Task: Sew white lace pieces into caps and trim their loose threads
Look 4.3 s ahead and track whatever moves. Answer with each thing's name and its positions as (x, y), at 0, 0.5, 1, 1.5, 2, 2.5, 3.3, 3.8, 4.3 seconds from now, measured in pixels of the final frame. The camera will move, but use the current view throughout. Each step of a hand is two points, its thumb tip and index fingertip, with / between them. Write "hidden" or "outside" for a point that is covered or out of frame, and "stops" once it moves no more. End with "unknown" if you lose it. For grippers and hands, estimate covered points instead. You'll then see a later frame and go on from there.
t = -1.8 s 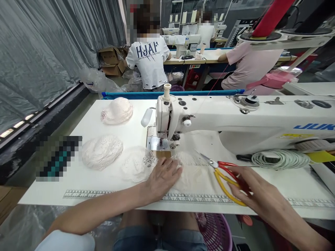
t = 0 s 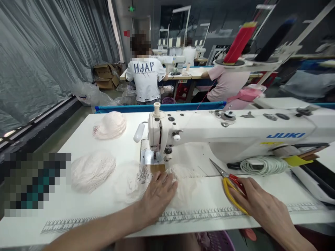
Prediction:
red and yellow handled scissors: (230, 184) (234, 192) stops
sheer white mesh piece: hidden hidden hidden hidden (198, 155) outside outside outside outside
left hand: (162, 194)/(176, 183) (164, 194)/(178, 182) (165, 191)/(180, 184) (164, 183)/(179, 181) (190, 147)/(193, 145) (242, 188)/(236, 189) outside outside outside

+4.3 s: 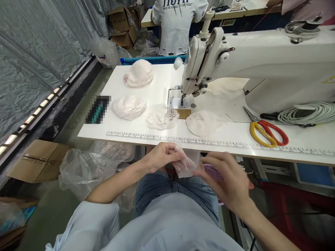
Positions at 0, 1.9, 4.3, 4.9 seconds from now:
red and yellow handled scissors: (263, 129) hidden (275, 139) (275, 139)
sheer white mesh piece: (186, 162) (195, 161) (188, 165) (187, 169)
left hand: (188, 155)/(185, 160) (199, 156)/(195, 156) (187, 164)/(192, 151) (178, 164)/(176, 167)

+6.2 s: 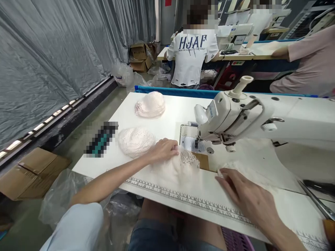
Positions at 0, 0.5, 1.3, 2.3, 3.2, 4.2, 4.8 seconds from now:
sheer white mesh piece: (170, 172) (197, 179) (195, 178) (193, 177) (203, 170) (201, 163) (200, 163)
single white lace piece: (179, 163) (198, 172) (195, 173) (194, 171) (204, 158) (199, 155) (198, 154)
flat cream lace stack: (247, 178) (279, 193) stops
left hand: (179, 153)/(174, 154) (198, 159)/(196, 158) (196, 155)/(196, 155) (196, 153)/(193, 154) (204, 171)/(199, 162) (196, 163)/(196, 167) (195, 164)/(196, 167)
right hand: (219, 178)/(222, 174) (223, 168)/(222, 161) (211, 160)/(206, 159) (209, 164)/(203, 161) (206, 175)/(203, 165) (208, 174)/(205, 172) (206, 175)/(203, 173)

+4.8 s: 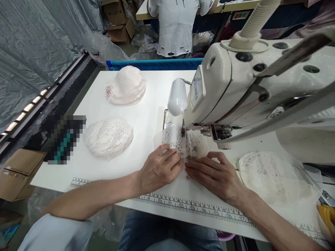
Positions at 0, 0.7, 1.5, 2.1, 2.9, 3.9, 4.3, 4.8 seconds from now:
sheer white mesh piece: (184, 157) (185, 157) (185, 152) (175, 127) (172, 127) (155, 187) (157, 203) outside
single white lace piece: (183, 145) (184, 145) (184, 143) (174, 125) (172, 126) (158, 170) (160, 181) outside
left hand: (178, 159)/(179, 163) (178, 158)/(182, 162) (181, 161)/(184, 163) (181, 138)/(184, 138) (175, 142)/(178, 144) (167, 153)/(163, 145) (165, 177)/(166, 162) outside/(167, 233)
right hand: (191, 171)/(187, 170) (195, 168)/(188, 169) (186, 179)/(187, 163) (188, 153)/(188, 139) (193, 154)/(192, 145) (169, 168)/(174, 152) (170, 182)/(170, 176) outside/(199, 249)

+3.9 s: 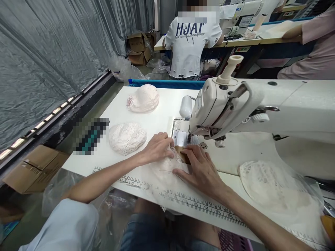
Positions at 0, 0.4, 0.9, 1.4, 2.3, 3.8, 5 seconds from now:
sheer white mesh piece: (163, 181) (166, 188) (182, 240) (174, 242) outside (183, 239) (169, 243)
single white lace piece: (166, 167) (170, 171) (184, 223) (176, 229) (187, 243) (183, 227) (180, 234)
left hand: (175, 154)/(172, 147) (174, 167)/(175, 157) (183, 230)/(174, 210) (183, 250)/(182, 228) (188, 249)/(189, 230) (191, 238)/(186, 224) (188, 228)/(182, 228)
right hand: (176, 166)/(182, 153) (178, 172)/(178, 169) (203, 232)/(200, 225) (193, 232)/(197, 236) outside (192, 227)/(199, 236) (196, 228)/(193, 218)

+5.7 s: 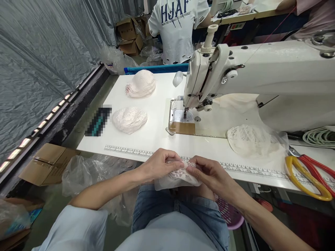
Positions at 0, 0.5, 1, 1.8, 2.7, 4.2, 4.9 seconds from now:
sheer white mesh piece: (173, 180) (165, 140) (169, 132) (168, 114) (164, 112) (166, 108) (164, 115)
single white lace piece: (181, 174) (170, 136) (175, 130) (177, 120) (177, 112) (177, 108) (178, 113)
left hand: (187, 165)/(185, 168) (181, 122)/(179, 124) (180, 114)/(180, 117) (180, 114)/(179, 119) (178, 119)/(176, 127) (181, 118)/(180, 120) (185, 132)/(184, 127)
right hand: (187, 167)/(191, 175) (199, 128)/(186, 125) (194, 128)/(185, 125) (189, 128)/(186, 120) (189, 129)/(187, 124) (188, 130)/(185, 122) (188, 129)/(187, 121)

